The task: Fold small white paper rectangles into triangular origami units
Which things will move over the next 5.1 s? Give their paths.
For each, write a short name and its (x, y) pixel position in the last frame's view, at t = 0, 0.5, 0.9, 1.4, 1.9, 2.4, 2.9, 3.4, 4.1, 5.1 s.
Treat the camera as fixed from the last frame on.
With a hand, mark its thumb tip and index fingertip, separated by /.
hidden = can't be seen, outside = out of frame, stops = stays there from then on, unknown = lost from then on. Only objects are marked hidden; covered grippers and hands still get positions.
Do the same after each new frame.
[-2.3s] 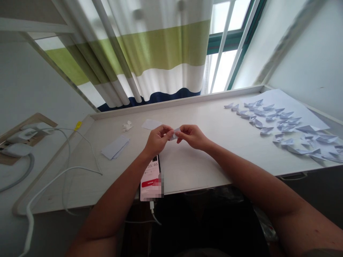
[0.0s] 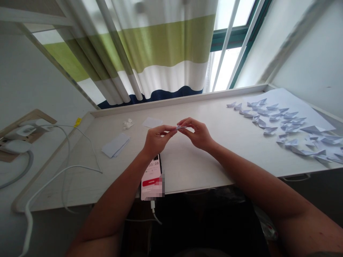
small folded white origami paper: (180, 128) (177, 127) (178, 126) (177, 127) (180, 129) (180, 131) (180, 132) (178, 131) (180, 131) (174, 134)
right hand: (178, 130)/(181, 129) (177, 131)/(177, 130) (178, 131)/(179, 132) (177, 130)/(181, 130) (178, 130)/(180, 131) (179, 133)/(181, 133) (180, 133)/(178, 134) (181, 128)/(180, 135) (176, 135)/(176, 134) (175, 135)/(176, 137)

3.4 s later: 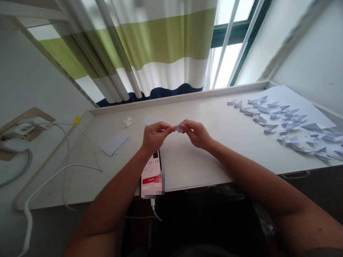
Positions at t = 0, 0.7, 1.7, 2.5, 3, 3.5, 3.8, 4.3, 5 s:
left hand: (178, 129)/(174, 129) (179, 129)/(175, 131) (177, 127)/(174, 127) (178, 130)/(176, 129) (180, 132)/(178, 133) (180, 134)/(180, 132) (181, 135)/(184, 134) (173, 132)/(176, 132) (179, 130)/(176, 133)
right hand: (181, 125)/(180, 133) (175, 132)/(176, 131) (175, 133)/(176, 135) (175, 133)/(175, 131) (176, 135)/(177, 134) (180, 123)/(180, 126) (177, 130)/(178, 128) (177, 130)/(174, 130) (177, 128)/(178, 132)

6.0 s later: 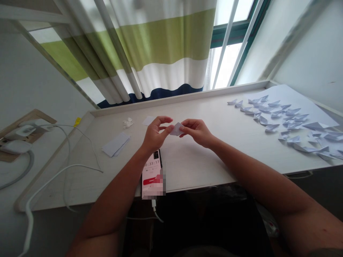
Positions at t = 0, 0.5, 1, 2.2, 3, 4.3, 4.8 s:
small folded white origami paper: (177, 130) (176, 136) (176, 138) (171, 133) (171, 135) (174, 132) (174, 132)
left hand: (175, 126)/(172, 121) (179, 131)/(176, 133) (179, 132)/(177, 134) (175, 127)/(171, 127) (174, 128)/(173, 120) (179, 129)/(175, 124) (177, 133)/(174, 127)
right hand: (178, 128)/(177, 129) (174, 133)/(178, 138) (175, 136)/(179, 139) (175, 137)/(174, 136) (175, 139)/(174, 135) (177, 131)/(176, 133) (177, 135)/(178, 136)

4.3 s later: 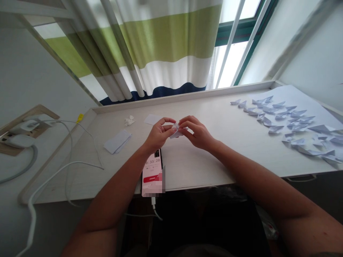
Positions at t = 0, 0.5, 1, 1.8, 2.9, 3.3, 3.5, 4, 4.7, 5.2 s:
small folded white origami paper: (176, 131) (175, 131) (178, 132) (181, 129) (177, 129) (179, 126) (181, 127) (175, 129) (177, 124) (177, 124)
left hand: (180, 128)/(177, 123) (179, 132)/(175, 125) (184, 140)/(179, 131) (181, 130)/(180, 131) (181, 129)/(174, 123) (176, 125)/(170, 128) (180, 126)/(180, 123) (177, 127)/(172, 122) (179, 131)/(176, 125) (179, 129)/(173, 121)
right hand: (179, 130)/(178, 131) (178, 134)/(179, 135) (181, 127)/(184, 131) (180, 127)/(182, 127) (177, 130)/(181, 132) (179, 125)/(184, 128) (178, 130)/(178, 130) (182, 134)/(175, 131) (180, 128)/(180, 125) (178, 129)/(184, 124)

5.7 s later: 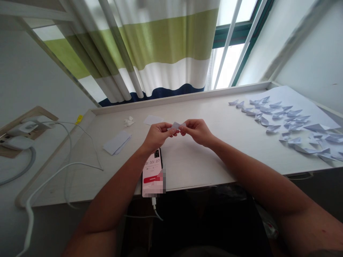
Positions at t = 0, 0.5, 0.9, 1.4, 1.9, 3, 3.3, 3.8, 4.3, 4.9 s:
left hand: (180, 129)/(178, 128) (180, 127)/(177, 127) (179, 126)/(175, 121) (177, 123)/(175, 124) (176, 124)/(175, 124) (179, 127)/(174, 122) (179, 127)/(172, 120) (181, 129)/(177, 127) (179, 128)/(176, 128) (179, 129)/(175, 123)
right hand: (178, 127)/(180, 131) (177, 128)/(182, 124) (178, 126)/(176, 123) (177, 128)/(177, 127) (179, 127)/(177, 126) (176, 126)/(180, 123) (177, 127)/(179, 128) (179, 125)/(181, 128) (175, 130)/(176, 130) (175, 128)/(179, 133)

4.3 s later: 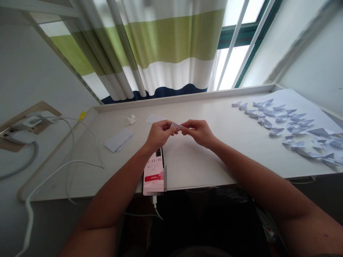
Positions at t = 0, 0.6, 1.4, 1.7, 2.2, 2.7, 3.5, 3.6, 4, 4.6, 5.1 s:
left hand: (182, 127)/(178, 128) (181, 128)/(178, 123) (177, 122)/(174, 119) (178, 122)/(174, 122) (176, 122)/(172, 120) (176, 122)/(171, 119) (177, 123)/(172, 122) (177, 124)/(173, 123) (176, 123)/(173, 122) (176, 121)/(176, 123) (176, 121)/(168, 122)
right hand: (178, 129)/(179, 129) (178, 128)/(181, 133) (182, 121)/(185, 127) stops

